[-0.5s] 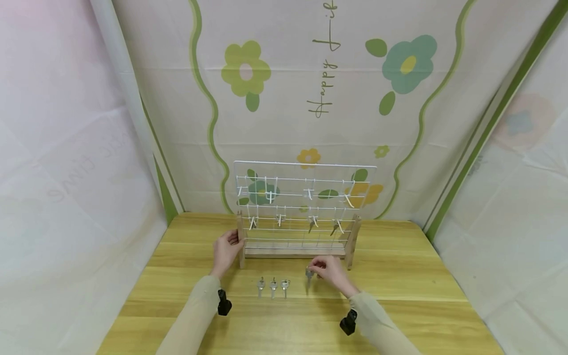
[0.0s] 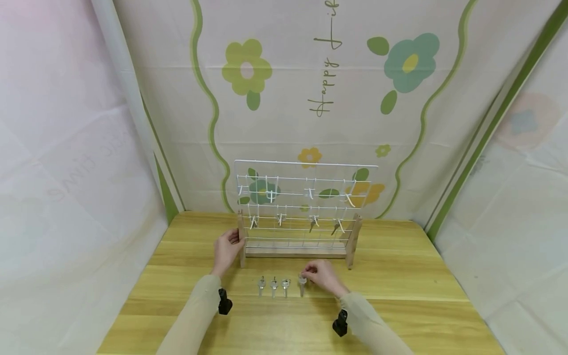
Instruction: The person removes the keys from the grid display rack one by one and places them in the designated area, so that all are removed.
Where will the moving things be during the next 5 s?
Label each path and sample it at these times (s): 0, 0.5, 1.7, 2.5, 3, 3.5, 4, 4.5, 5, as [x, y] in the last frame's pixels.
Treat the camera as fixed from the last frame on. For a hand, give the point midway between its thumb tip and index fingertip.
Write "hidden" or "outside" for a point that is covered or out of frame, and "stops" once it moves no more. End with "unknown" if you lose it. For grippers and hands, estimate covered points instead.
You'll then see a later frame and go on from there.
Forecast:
right hand: [302, 278] [298, 281] [297, 282] [300, 281] [302, 275] [289, 255] [266, 241] [257, 229] [253, 224]

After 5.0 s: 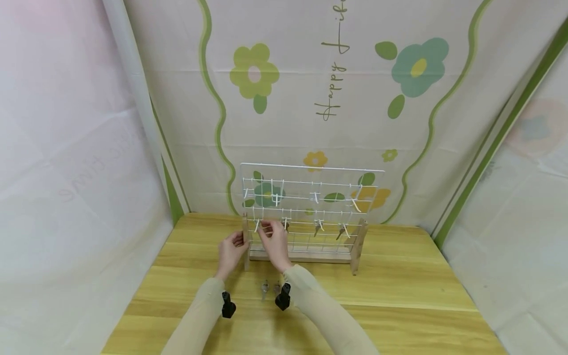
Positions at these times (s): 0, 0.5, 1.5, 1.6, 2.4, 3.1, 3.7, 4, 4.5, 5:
silver key: hidden hidden [257, 235] [256, 237] [256, 244] [281, 266] [307, 279] [311, 286] [313, 290] [313, 293]
right hand: [257, 227] [257, 226] [255, 232] [255, 233] [257, 239] [284, 262] [311, 277] [315, 283] [317, 288] [315, 289]

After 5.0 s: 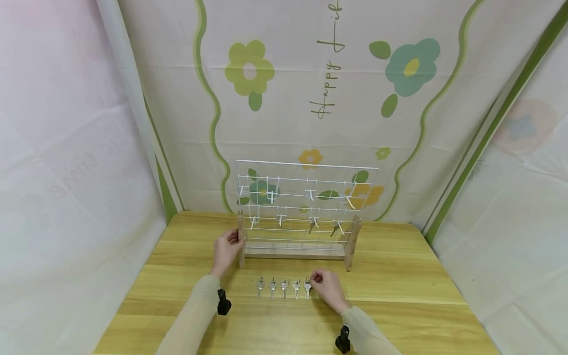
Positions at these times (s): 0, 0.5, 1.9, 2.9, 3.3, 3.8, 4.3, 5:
silver key: [280, 222] [280, 222] [280, 222] [280, 222] [281, 223] [281, 227] [278, 234] [289, 248]
right hand: [310, 286] [310, 286] [301, 256] [282, 222] [281, 222] [282, 225] [281, 230] [291, 243]

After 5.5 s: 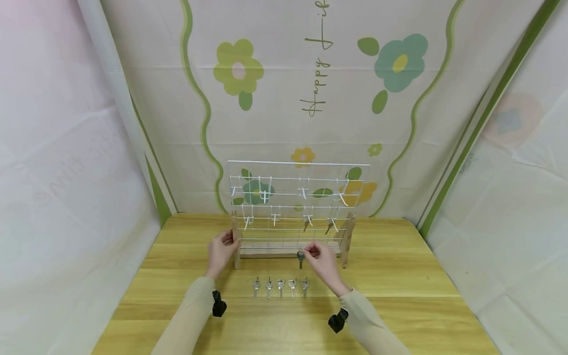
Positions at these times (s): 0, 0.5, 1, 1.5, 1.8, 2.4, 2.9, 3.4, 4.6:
silver key: [301, 258] [315, 273] [316, 284] stops
right hand: [303, 254] [317, 269] [319, 281] [319, 283] [319, 283] [319, 283] [320, 284] [319, 268] [311, 223]

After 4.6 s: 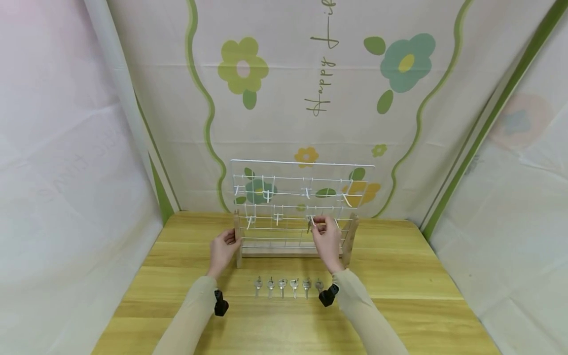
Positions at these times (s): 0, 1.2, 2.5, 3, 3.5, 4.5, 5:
silver key: [310, 226] [310, 232] [331, 272] [333, 286] stops
right hand: [314, 223] [315, 230] [335, 267] [334, 281] [332, 280] [331, 281] [336, 265]

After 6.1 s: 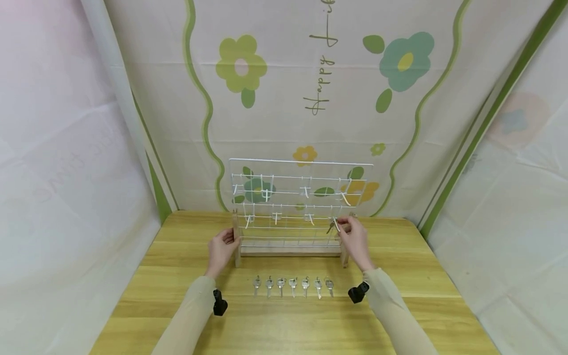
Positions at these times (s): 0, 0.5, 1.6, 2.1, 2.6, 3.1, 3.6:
silver key: [331, 227] [332, 228] [334, 236] [337, 239] [343, 252] [346, 269] [343, 283]
right hand: [337, 225] [338, 224] [341, 236] [345, 239] [348, 250] [350, 267] [346, 277]

